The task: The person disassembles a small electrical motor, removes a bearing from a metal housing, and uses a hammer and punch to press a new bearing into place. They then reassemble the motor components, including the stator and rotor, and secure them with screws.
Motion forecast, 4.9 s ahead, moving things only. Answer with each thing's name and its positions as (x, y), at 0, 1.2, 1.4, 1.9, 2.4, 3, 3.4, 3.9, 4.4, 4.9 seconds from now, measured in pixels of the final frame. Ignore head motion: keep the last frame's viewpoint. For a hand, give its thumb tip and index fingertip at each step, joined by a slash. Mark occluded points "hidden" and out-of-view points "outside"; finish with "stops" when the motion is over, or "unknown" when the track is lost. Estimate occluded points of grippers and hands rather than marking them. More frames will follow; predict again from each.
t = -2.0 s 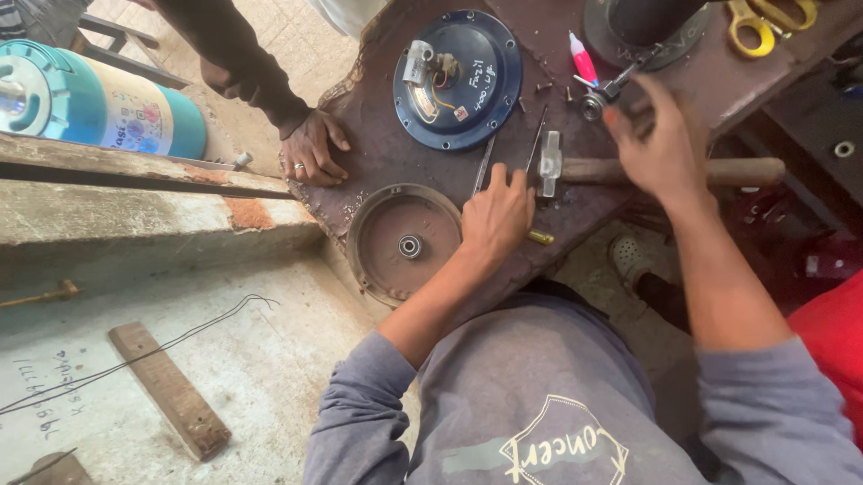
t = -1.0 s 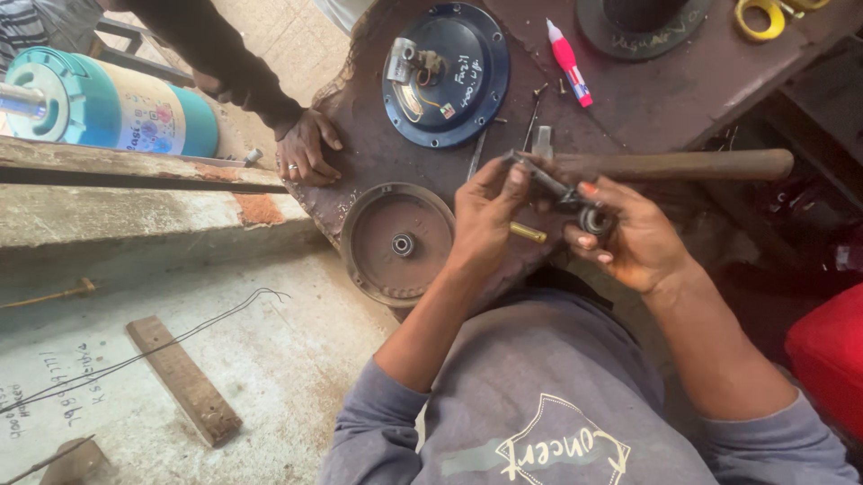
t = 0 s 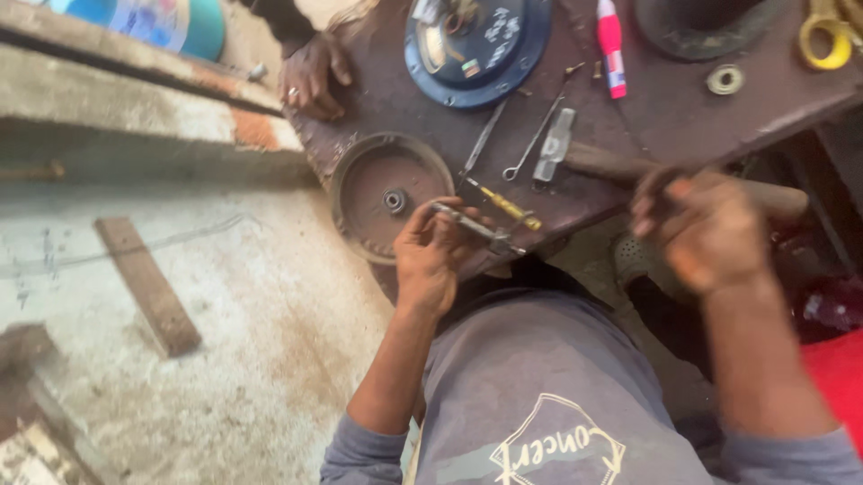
threaded puller bolt with nut: (479, 228) (315, 241) (314, 243) (314, 246) (312, 231) (309, 236) (309, 234) (301, 200) (324, 179) (341, 181)
wooden-handled hammer: (661, 175) (536, 139) stops
left hand: (445, 215)/(459, 202) (286, 239)/(295, 225) (287, 237)/(299, 226) (276, 230)/(293, 227) (270, 218)/(287, 217) (281, 226)/(293, 224) (283, 224)/(296, 222) (277, 195)/(288, 188) (334, 189)/(321, 169) (349, 191)/(337, 170)
right hand: (672, 180)/(665, 178) (387, 293)/(381, 288) (390, 294)/(384, 289) (371, 271)/(360, 267) (369, 280)/(361, 267) (366, 207)/(360, 175) (358, 205)/(354, 175) (339, 307)/(341, 291) (400, 289)/(408, 277) (407, 283)/(415, 273)

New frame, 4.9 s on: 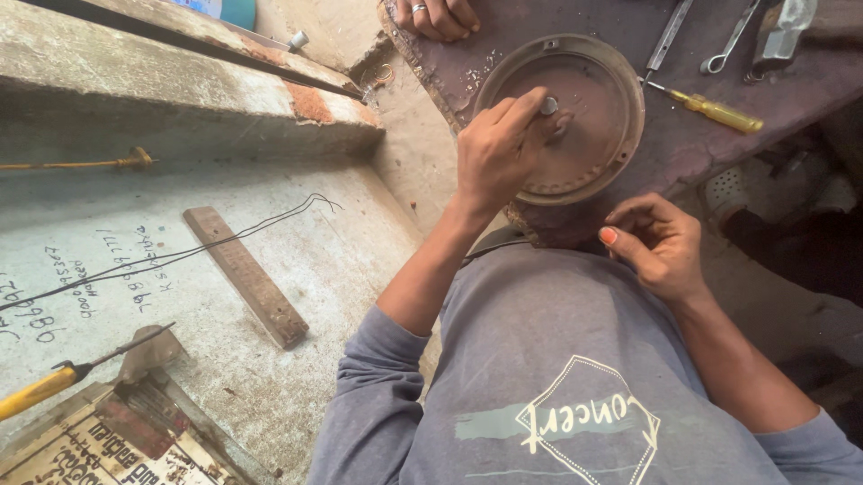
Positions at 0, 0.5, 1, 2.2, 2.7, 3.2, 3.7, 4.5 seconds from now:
threaded puller bolt with nut: (549, 106) (562, 125) (562, 124) (561, 128) (560, 126) hidden hidden hidden
steel ring spanner: (734, 35) (734, 35) (734, 35) (622, 103) (565, 122) (558, 118) (569, 112) (574, 123)
flat steel file: (669, 35) (669, 35) (669, 35) (669, 35) (669, 35) (669, 35) (669, 35) (734, 65)
left hand: (557, 118)/(547, 91) (551, 133)/(556, 109) (554, 134)/(560, 111) (558, 140)/(557, 113) (558, 138)/(557, 109) (549, 132)/(559, 105) (553, 129)/(565, 96) (557, 132)/(572, 105)
right hand: (607, 233)/(615, 221) (563, 138)/(571, 106) (658, 80)/(658, 67) (661, 118)/(726, 88) (569, 145)/(604, 105) (578, 122)/(589, 120) (593, 115)/(587, 109) (747, 79)/(714, 82)

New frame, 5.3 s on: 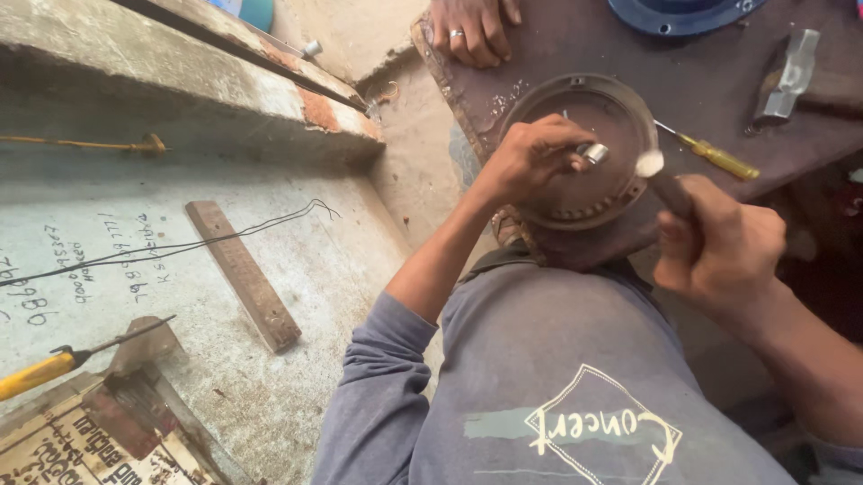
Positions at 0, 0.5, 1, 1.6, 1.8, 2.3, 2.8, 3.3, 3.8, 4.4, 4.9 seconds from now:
threaded puller bolt with nut: hidden hidden (591, 158) (595, 167) (607, 161) (614, 160) (596, 162) (594, 174) (609, 170) (594, 180) (598, 156)
round brown metal motor housing: (578, 151) (578, 151) (578, 151) (578, 151) (578, 151) (581, 159) (574, 156) (559, 160) (581, 165) (553, 174) (580, 150)
steel ring spanner: (593, 154) (593, 151) (594, 151) (593, 164) (599, 172) (613, 142) (582, 160) (603, 170) (607, 167) (614, 178) (600, 145)
flat steel file: (667, 189) (629, 161) (721, 175) (670, 181) (675, 170) (618, 167) (564, 164) (544, 205) (644, 221) (666, 148) (659, 181)
left hand: (581, 160)/(592, 137) (580, 160)/(596, 133) (580, 156)/(598, 134) (584, 165)/(605, 145) (583, 170)/(611, 148) (602, 158)/(621, 131) (556, 177)/(582, 116) (562, 195)/(643, 150) (603, 183)/(601, 145) (602, 155)/(646, 123) (581, 167)/(566, 154)
right hand: (640, 201)/(651, 175) (629, 192)/(641, 174) (692, 178)/(682, 173) (645, 184)/(636, 173) (635, 171)/(624, 171) (607, 196)/(631, 170) (592, 240)/(620, 157) (599, 242)/(613, 162) (571, 234)/(623, 153) (606, 248)/(606, 180) (563, 227)/(622, 158)

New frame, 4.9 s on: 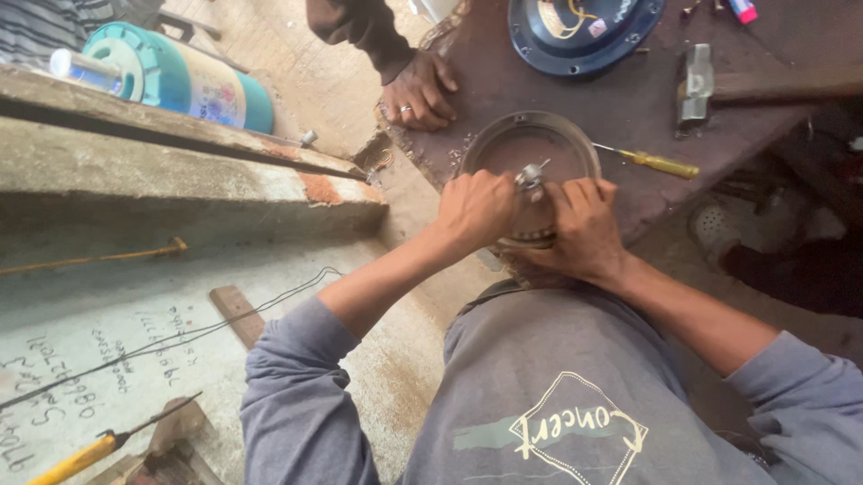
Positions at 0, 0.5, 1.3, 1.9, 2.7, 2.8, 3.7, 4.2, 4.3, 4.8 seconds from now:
threaded puller bolt with nut: (531, 183) (534, 192) (540, 191) (529, 190) (516, 188) (515, 183) hidden hidden hidden (536, 221)
round brown metal motor housing: (530, 179) (530, 190) (519, 196) (526, 193) (523, 186) (525, 179) (520, 187) (528, 172) (528, 163) (532, 221)
steel ring spanner: (530, 174) (547, 187) (551, 184) (538, 196) (536, 206) (540, 198) (542, 200) (589, 181) (591, 165) (544, 226)
flat steel file: (570, 197) (569, 228) (535, 121) hidden hidden hidden (563, 237) (590, 225) (588, 217) (575, 180)
left hand: (518, 195)/(504, 187) (540, 207)/(531, 171) (533, 181)/(557, 163) (543, 195)/(512, 191) (528, 210)/(511, 166) (536, 198)/(515, 158) (534, 211)/(532, 175) (557, 192)/(556, 164) (563, 180)/(557, 151) (544, 241)/(560, 192)
right hand: (511, 252)/(546, 182) (530, 253)/(548, 197) (546, 259)/(552, 182) (532, 257)/(545, 181) (520, 247)/(549, 192) (516, 229)/(546, 183) (543, 233)/(545, 182) (516, 247)/(536, 182) (515, 244)/(535, 184) (589, 255)/(545, 206)

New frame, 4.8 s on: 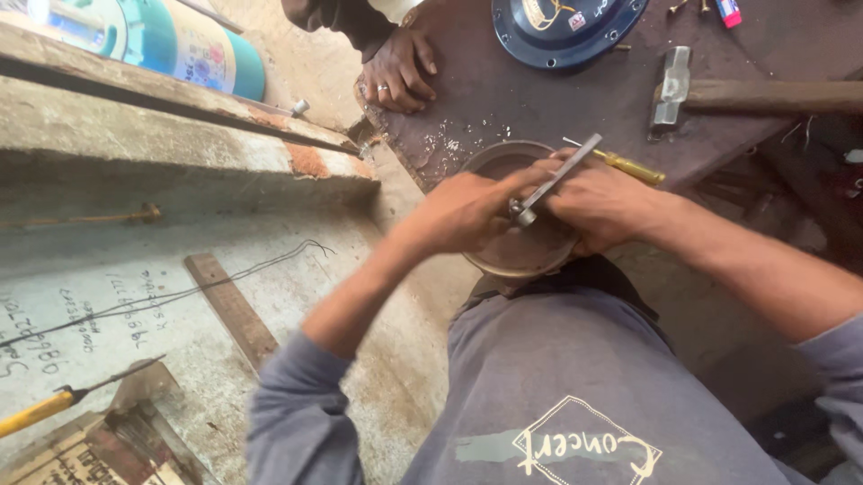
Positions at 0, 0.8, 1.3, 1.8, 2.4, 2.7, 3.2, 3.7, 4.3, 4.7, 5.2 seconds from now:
threaded puller bolt with nut: (518, 210) (521, 213) (522, 214) (527, 196) (528, 193) (529, 191) hidden hidden (536, 207) (541, 202) (548, 195)
round brown metal motor housing: (519, 209) (529, 222) (520, 217) (536, 197) (526, 213) (536, 199) (528, 216) (527, 199) (538, 212) (538, 212) (559, 183)
steel ring spanner: (526, 216) (543, 231) (535, 215) (540, 197) (526, 209) (539, 181) (541, 212) (547, 223) (551, 198) (563, 205) (558, 178)
flat steel file: (561, 171) (587, 162) (510, 148) hidden hidden hidden (525, 244) (558, 215) (599, 179) (609, 154) (584, 186)
left hand: (524, 231)/(545, 183) (517, 244)/(572, 215) (525, 228)/(537, 181) (529, 208)/(504, 185) (527, 227)/(490, 208) (541, 210)/(512, 209) (515, 273)/(551, 194) (539, 251)/(530, 191) (519, 216)/(574, 188) (522, 224)/(585, 207) (559, 192)/(532, 176)
right hand: (572, 248)/(532, 195) (589, 264)/(524, 205) (556, 272)/(541, 194) (507, 272)/(550, 192) (541, 284)/(544, 202) (498, 252)/(555, 201) (534, 294)/(541, 208) (509, 258)/(538, 209) (596, 276)/(563, 201) (571, 263)/(570, 181) (530, 249)/(574, 186)

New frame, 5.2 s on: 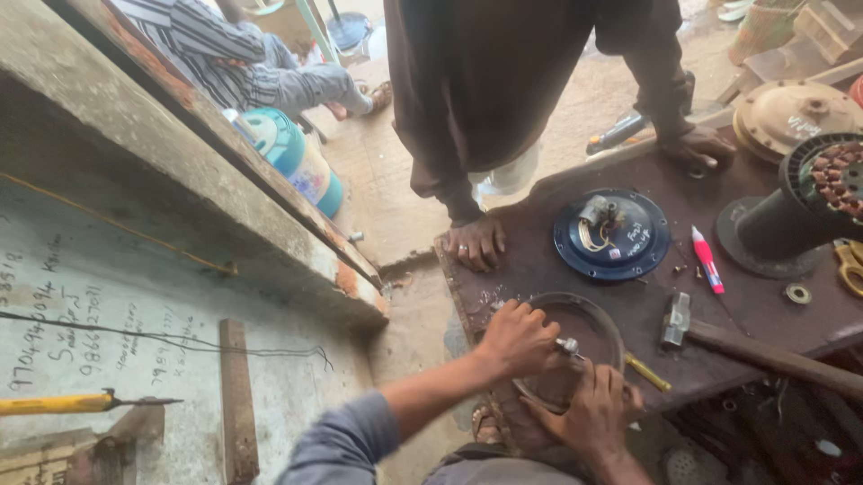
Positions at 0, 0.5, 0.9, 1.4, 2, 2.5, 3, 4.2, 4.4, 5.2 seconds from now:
threaded puller bolt with nut: (558, 357) (566, 353) hidden hidden hidden hidden hidden (543, 336) (571, 336) hidden
round brown metal motor housing: (566, 352) (560, 354) (550, 351) (549, 343) (534, 362) (562, 332) (548, 338) (575, 325) stops
short metal sleeve: hidden hidden hidden hidden hidden hidden hidden (537, 355) (569, 355) hidden
steel ring spanner: (569, 346) (583, 358) (575, 355) (578, 335) (557, 366) (567, 330) (576, 345) (555, 293) (568, 279) (668, 282)
flat steel file: (589, 361) (564, 379) (543, 395) (603, 363) (596, 337) (575, 358) (551, 381) (589, 332) (752, 297) (759, 288)
left hand: (567, 358)/(548, 336) (574, 357)/(560, 309) (534, 393)/(573, 339) (597, 365)/(560, 332) (537, 362)/(578, 375) (566, 340)/(545, 327) (544, 367)/(569, 319) (578, 296)/(567, 293) (594, 275)/(583, 279) (644, 276)/(630, 249)
right hand: (526, 401)/(578, 358) (527, 395)/(571, 358) (534, 404)/(576, 356) (534, 407)/(560, 380) (561, 422)/(552, 344) (510, 380)/(567, 347) (526, 400)/(570, 346) (622, 347)/(614, 325) (753, 313)/(756, 294) (707, 314)/(713, 306)

